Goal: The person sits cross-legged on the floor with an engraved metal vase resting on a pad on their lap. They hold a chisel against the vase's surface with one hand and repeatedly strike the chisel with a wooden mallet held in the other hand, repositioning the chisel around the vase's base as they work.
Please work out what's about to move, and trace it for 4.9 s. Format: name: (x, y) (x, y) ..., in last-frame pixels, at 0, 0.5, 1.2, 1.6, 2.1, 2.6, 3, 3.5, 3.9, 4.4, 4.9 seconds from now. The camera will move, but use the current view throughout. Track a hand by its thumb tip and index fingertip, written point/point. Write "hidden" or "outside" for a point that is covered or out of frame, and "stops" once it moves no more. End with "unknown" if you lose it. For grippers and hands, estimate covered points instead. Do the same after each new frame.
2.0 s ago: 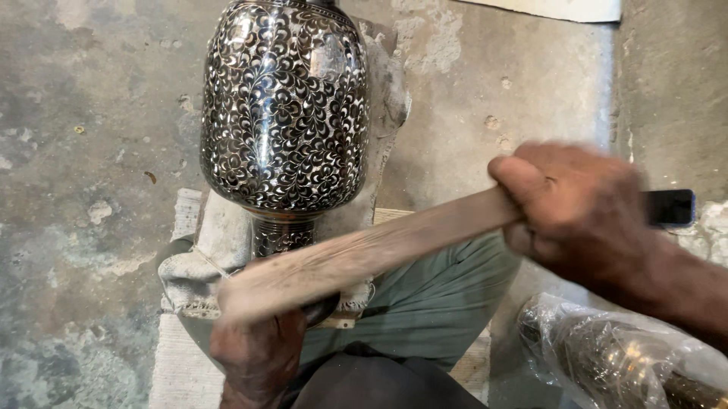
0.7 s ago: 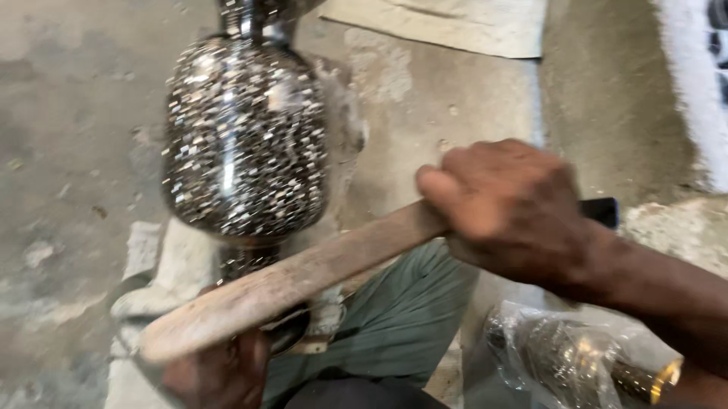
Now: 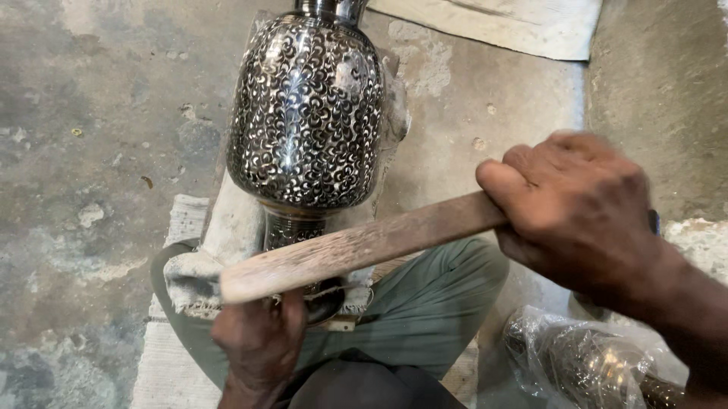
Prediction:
wooden stick mallet: (381, 242) (496, 220) (411, 254) (436, 269) (437, 265) (403, 267) (409, 260) (417, 274) (447, 279) (283, 377) (332, 372)
small metal chisel: hidden hidden (362, 232) (364, 235) (364, 239) (361, 243) (369, 243) (377, 239) (309, 234) (222, 227) (247, 229)
left hand: (291, 270)/(273, 257) (306, 245)/(360, 223) (324, 248)/(370, 221) (316, 248)/(360, 224) (316, 251)/(359, 227) (317, 245)/(367, 228) (322, 242)/(373, 220) (330, 242)/(377, 222) (281, 259)/(323, 220) (245, 236)/(222, 217) (268, 240)/(249, 217)
right hand: (491, 191)/(501, 182) (436, 278)/(439, 268) (415, 286)/(418, 276) (421, 277)/(428, 269) (421, 285)/(428, 274) (414, 285)/(420, 272) (416, 293)/(424, 282) (401, 296)/(407, 292) (412, 294)/(418, 286) (322, 326)/(326, 299) (317, 321)/(342, 306)

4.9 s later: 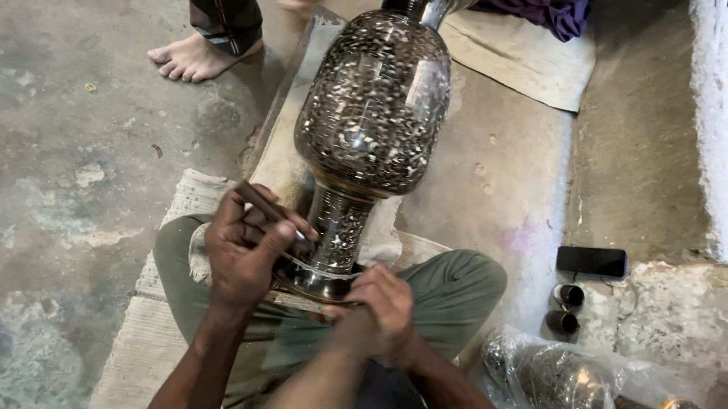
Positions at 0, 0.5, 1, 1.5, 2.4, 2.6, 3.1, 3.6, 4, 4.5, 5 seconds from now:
wooden stick mallet: (332, 366) (483, 186) (445, 129) (378, 175) (392, 180) (377, 202) (386, 169) (524, 123) (430, 130) (370, 203) (385, 166)
small metal chisel: (271, 212) (312, 224) (327, 227) (328, 230) (326, 230) (330, 232) (332, 232) (329, 220) (326, 220) (330, 233) (337, 226)
left hand: (290, 225)/(274, 201) (323, 247)/(319, 211) (328, 251)/(328, 210) (329, 256)/(327, 218) (329, 259)/(325, 220) (330, 257)/(327, 221) (323, 256)/(328, 214) (330, 247)/(328, 203) (332, 245)/(325, 201) (328, 250)/(323, 199) (329, 252)/(333, 213)
right hand: (320, 314)/(348, 301) (431, 259)/(441, 236) (473, 228)/(488, 227) (464, 229)/(475, 217) (471, 228)/(481, 207) (478, 234)/(483, 210) (467, 234)/(474, 211) (474, 221)/(489, 206) (481, 230)/(482, 209) (481, 234)/(483, 208) (476, 241)/(484, 214)

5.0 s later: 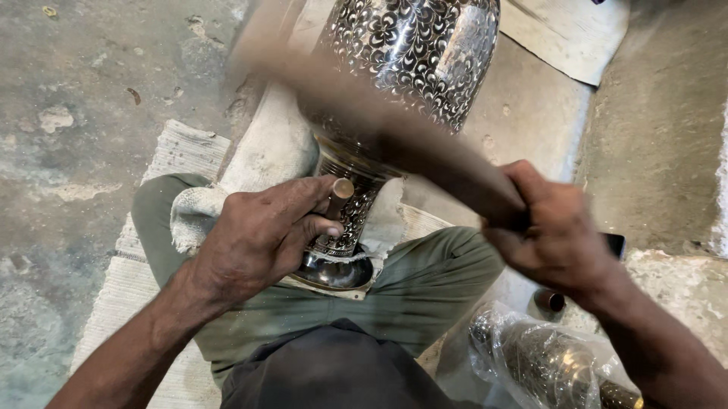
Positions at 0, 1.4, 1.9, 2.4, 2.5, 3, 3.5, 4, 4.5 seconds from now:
wooden stick mallet: (392, 134) (409, 121) (400, 168) (407, 163) (397, 175) (417, 151) (374, 176) (596, 168) (471, 212)
small metal chisel: (338, 199) (336, 196) (341, 200) (345, 202) (345, 205) (329, 197) (321, 202) (349, 187) (369, 212)
left hand: (328, 226)/(334, 185) (334, 228)/(333, 186) (331, 228)/(338, 188) (321, 219)/(345, 183) (324, 218)/(344, 187) (331, 223)/(336, 181) (321, 225)/(322, 199) (342, 209)/(355, 181) (330, 211)/(371, 196)
right hand: (484, 222)/(496, 194) (475, 210)/(487, 188) (495, 213)/(502, 191) (503, 213)/(502, 180) (505, 212)/(506, 182) (503, 211)/(507, 169) (481, 212)/(474, 168) (453, 265)/(474, 231) (458, 258)/(471, 244)

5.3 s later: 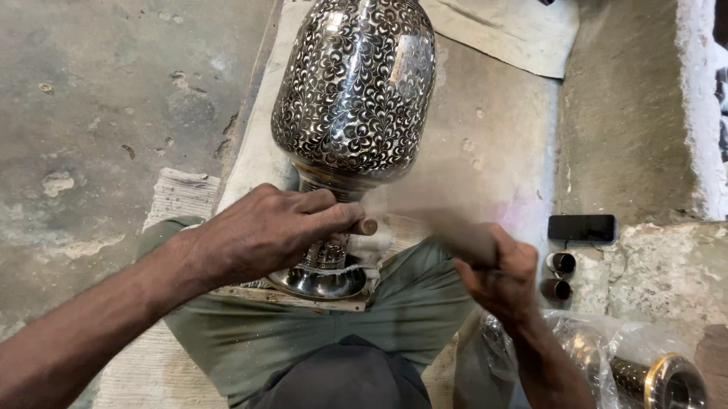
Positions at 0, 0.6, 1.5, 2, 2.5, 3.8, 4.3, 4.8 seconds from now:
wooden stick mallet: (438, 222) (406, 228) (501, 225) (434, 221) (439, 206) (394, 229) (432, 229) (470, 235)
small metal chisel: (362, 227) (363, 221) (365, 211) (358, 211) (365, 212) hidden (362, 231) (367, 211)
left hand: (329, 229)/(351, 222) (316, 227)/(342, 224) (321, 223)/(356, 205) (312, 219)/(363, 204) (315, 222)/(363, 198) (314, 225)/(355, 218) (321, 217)/(359, 216) (334, 225)/(370, 201)
right hand: (459, 243)/(466, 240) (462, 246)/(470, 234) (453, 254)/(466, 242) (448, 260)/(460, 243) (443, 240)/(451, 230) (447, 248)/(460, 235) (444, 258)/(459, 243) (434, 261)/(447, 251)

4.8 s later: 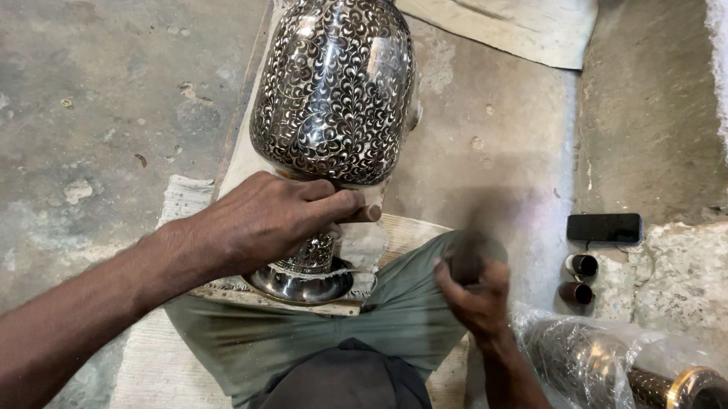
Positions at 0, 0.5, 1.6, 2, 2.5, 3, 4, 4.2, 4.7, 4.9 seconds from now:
wooden stick mallet: (478, 236) (478, 226) (436, 243) (436, 243) (455, 261) (445, 241) (509, 261) (490, 264) (416, 247) (415, 248)
small metal chisel: (364, 214) (370, 221) (367, 231) (366, 235) (368, 236) (371, 216) (376, 221) (374, 222) stops
left hand: (330, 228)/(366, 204) (321, 218)/(363, 209) (326, 220)/(361, 213) (323, 218)/(357, 218) (323, 219)/(363, 219) (320, 209)/(361, 209) (324, 220)/(367, 201) (324, 220)/(372, 200) (320, 217)/(363, 202) (322, 216)/(364, 203)
right hand: (440, 264)/(453, 254) (448, 268)/(457, 262) (439, 252)/(451, 246) (442, 260)/(456, 245) (440, 264)/(450, 254) (444, 267)/(452, 262) (422, 272)/(429, 267) (422, 268)/(428, 265) (419, 270)/(442, 260) (418, 271)/(432, 266)

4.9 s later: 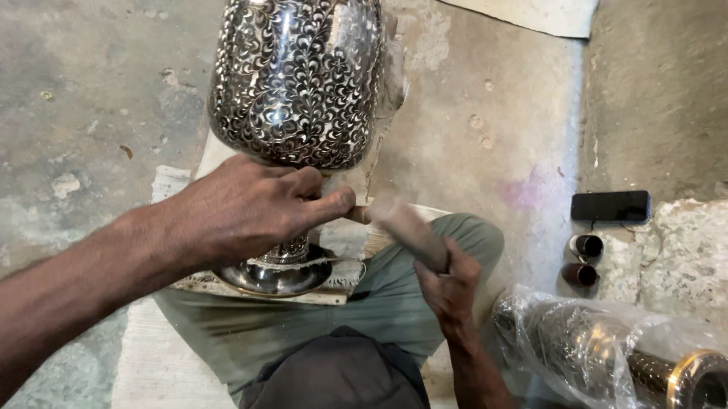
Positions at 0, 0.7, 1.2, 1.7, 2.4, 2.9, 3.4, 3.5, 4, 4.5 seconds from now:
wooden stick mallet: (412, 233) (465, 251) (490, 245) (456, 242) (443, 169) (432, 91) (354, 139) (386, 94) (344, 125) (547, 60)
small metal chisel: (358, 214) (361, 217) (371, 198) (370, 205) (308, 168) (311, 159) (306, 169) (314, 160) (313, 164) (212, 169)
left hand: (307, 203)/(350, 189) (305, 198)/(351, 192) (321, 195)/(358, 179) (324, 196)/(361, 178) (279, 185)/(307, 147) (282, 185)/(304, 142) (291, 179)/(308, 144) (290, 182)/(308, 145) (281, 183)/(307, 147) (249, 189)/(225, 162)
right hand: (415, 256)/(430, 251) (418, 264)/(428, 249) (416, 260)/(426, 255) (408, 264)/(416, 256) (443, 231)/(466, 219) (455, 181)/(473, 173) (447, 177)/(458, 159) (454, 169)/(469, 156) (446, 183)/(448, 154) (460, 196)/(474, 180)

